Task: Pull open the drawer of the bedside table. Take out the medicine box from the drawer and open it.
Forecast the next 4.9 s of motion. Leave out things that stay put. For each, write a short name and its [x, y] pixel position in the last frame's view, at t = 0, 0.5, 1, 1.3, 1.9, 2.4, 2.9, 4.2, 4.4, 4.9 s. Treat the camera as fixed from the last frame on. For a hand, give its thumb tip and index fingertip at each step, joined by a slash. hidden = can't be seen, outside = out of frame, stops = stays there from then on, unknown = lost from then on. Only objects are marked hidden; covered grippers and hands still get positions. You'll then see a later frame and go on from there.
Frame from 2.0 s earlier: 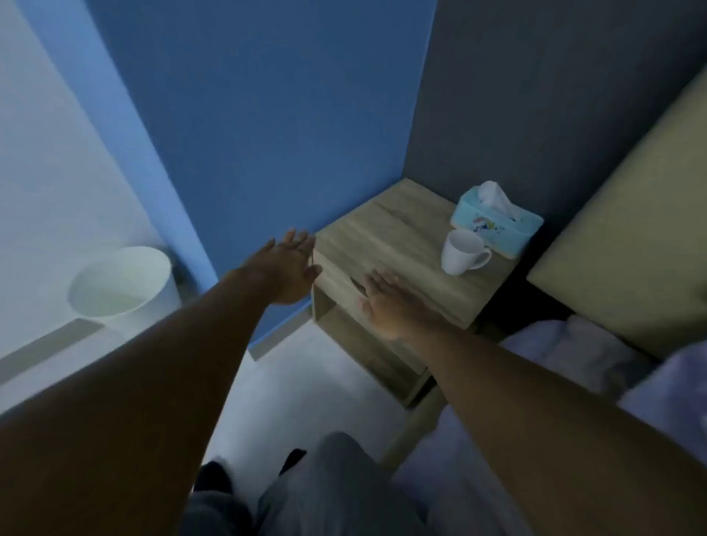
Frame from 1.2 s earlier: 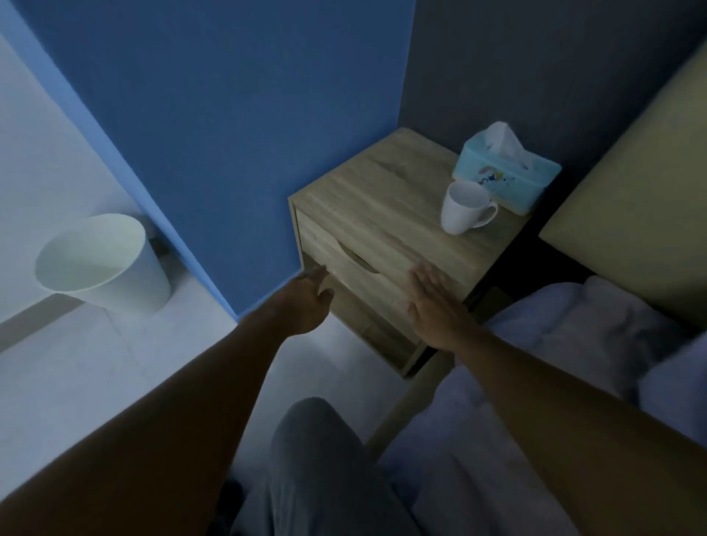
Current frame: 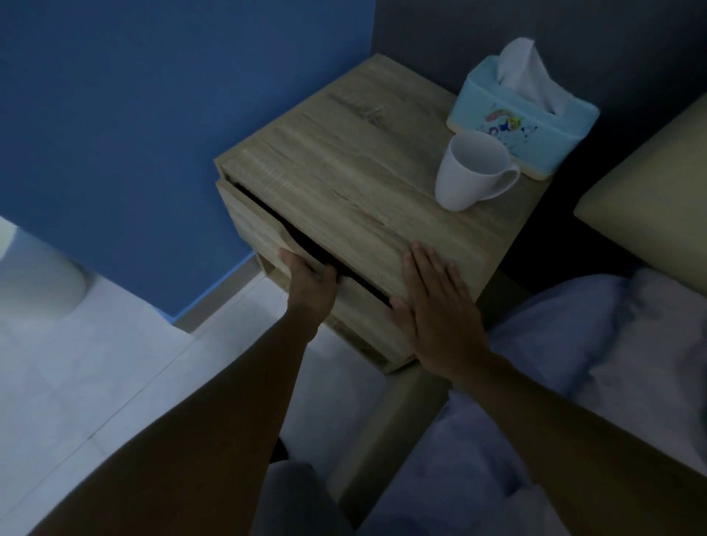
wooden drawer: [309, 276] [279, 317] [270, 326] [265, 331] [301, 324] stops
clear medicine box with blue handle: hidden [250, 330] [250, 330] [250, 330] [269, 313] [264, 312] [239, 161] [271, 119] [270, 121] [278, 124]
left hand: [340, 259]/[285, 242] [274, 329]/[223, 297] [245, 357]/[196, 327] [243, 347]/[192, 313] [240, 286]/[222, 261] [211, 265]/[208, 269] [143, 72]/[124, 79] [254, 147]/[257, 150] [256, 130]/[264, 149] [251, 161]/[259, 158]
right hand: [396, 296]/[411, 255] [396, 297]/[409, 255] [397, 296]/[409, 252] [395, 295]/[411, 253] [333, 313]/[354, 301] [333, 320]/[354, 302] [342, 166]/[354, 182] [286, 128]/[315, 87] [282, 153]/[314, 93] [297, 162]/[314, 86]

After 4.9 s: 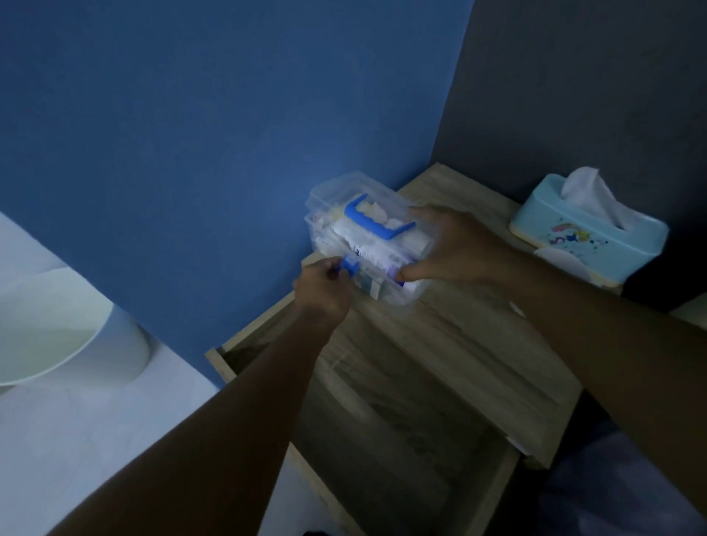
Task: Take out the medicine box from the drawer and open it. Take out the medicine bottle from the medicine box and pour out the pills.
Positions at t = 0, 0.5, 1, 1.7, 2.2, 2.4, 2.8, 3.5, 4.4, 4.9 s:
clear medicine box with blue handle: [371, 239] [385, 242] [383, 244] [376, 244] stops
small clear pill jar: hidden hidden hidden hidden [422, 195] [441, 189] [553, 208] [545, 281] [488, 338] [473, 355]
round pink jar cap: [377, 213] [377, 213] [377, 213] [375, 216] [418, 189] [442, 182] [571, 185] [578, 276] [554, 374] [520, 385]
left hand: [345, 270]/[349, 264] [357, 250]/[342, 224] [358, 254]/[339, 224] [355, 249]/[338, 221] [381, 201]/[383, 208] [423, 176]/[454, 194] [523, 174]/[597, 193] [532, 254]/[587, 272] [509, 354]/[498, 327] [483, 362]/[474, 335]
right hand: [396, 279]/[406, 210] [489, 196]/[490, 155] [456, 212]/[468, 173] [373, 224]/[376, 209] [415, 198]/[413, 174] [442, 192]/[434, 166] [594, 223]/[553, 116] [580, 277]/[548, 253] [535, 382]/[545, 378] [512, 396]/[520, 360]

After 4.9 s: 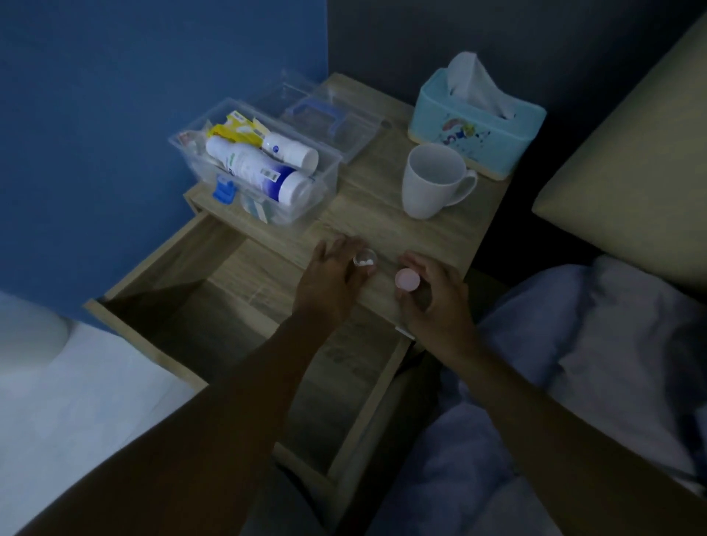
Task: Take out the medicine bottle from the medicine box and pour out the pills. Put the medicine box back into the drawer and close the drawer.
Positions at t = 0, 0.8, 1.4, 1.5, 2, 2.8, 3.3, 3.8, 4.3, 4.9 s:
clear medicine box with blue handle: [257, 162] [257, 162] [257, 162] [257, 162] [257, 162] [257, 162] [248, 159] [227, 151] [241, 153] [237, 152]
white mug: [433, 180] [433, 180] [421, 190] [413, 200] [413, 214] stops
left hand: [370, 263]/[364, 241] [332, 275]/[328, 241] [334, 276]/[329, 239] [334, 277]/[330, 238] [332, 271]/[329, 235] [235, 245]/[204, 183] [247, 239]/[210, 179] [235, 229]/[198, 186] [229, 195]/[217, 187] [211, 167]/[214, 160]
right hand: [399, 290]/[405, 256] [428, 196]/[468, 133] [403, 211]/[427, 163] [396, 222]/[417, 172] [395, 234]/[420, 187] [326, 115]/[360, 132] [348, 41]/[366, 68] [261, 180]/[268, 139] [266, 196]/[272, 151] [265, 196]/[273, 152]

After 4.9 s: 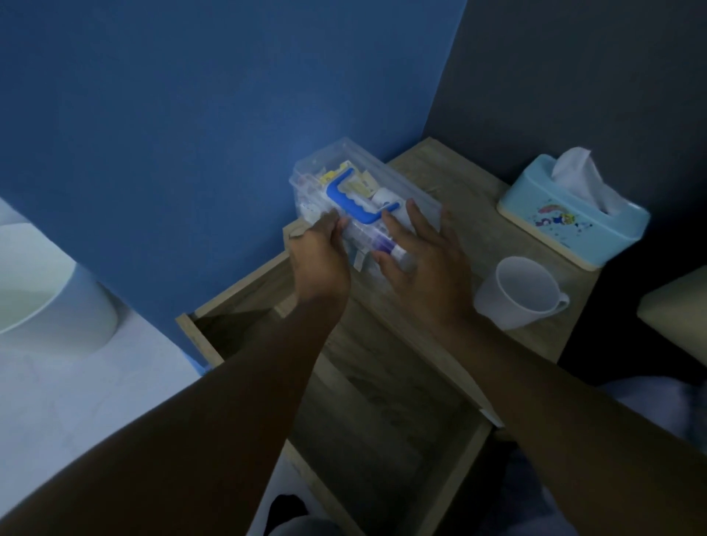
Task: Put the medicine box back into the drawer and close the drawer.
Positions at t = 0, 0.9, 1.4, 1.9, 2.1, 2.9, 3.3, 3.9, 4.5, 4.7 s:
wooden drawer: [353, 392] [353, 392] [353, 392] [353, 392] [353, 392] [353, 392] [353, 392] [325, 400] [350, 369] [359, 363]
clear medicine box with blue handle: [362, 206] [367, 206] [360, 217] [349, 324] [339, 368] [342, 375] stops
left hand: [337, 216]/[335, 207] [312, 187]/[292, 163] [312, 170]/[298, 179] [294, 279]/[268, 289] [288, 328]/[266, 326] [298, 349]/[291, 339] [292, 362]/[280, 323] [288, 426]/[254, 388] [336, 379]/[301, 344] [354, 359]/[314, 326]
right hand: [379, 251]/[391, 210] [423, 205]/[441, 203] [416, 223]/[431, 230] [424, 345]/[443, 322] [409, 394]/[419, 377] [388, 406]/[414, 374] [412, 411]/[416, 383] [486, 410]/[518, 377] [483, 405]/[518, 374] [482, 405]/[514, 375]

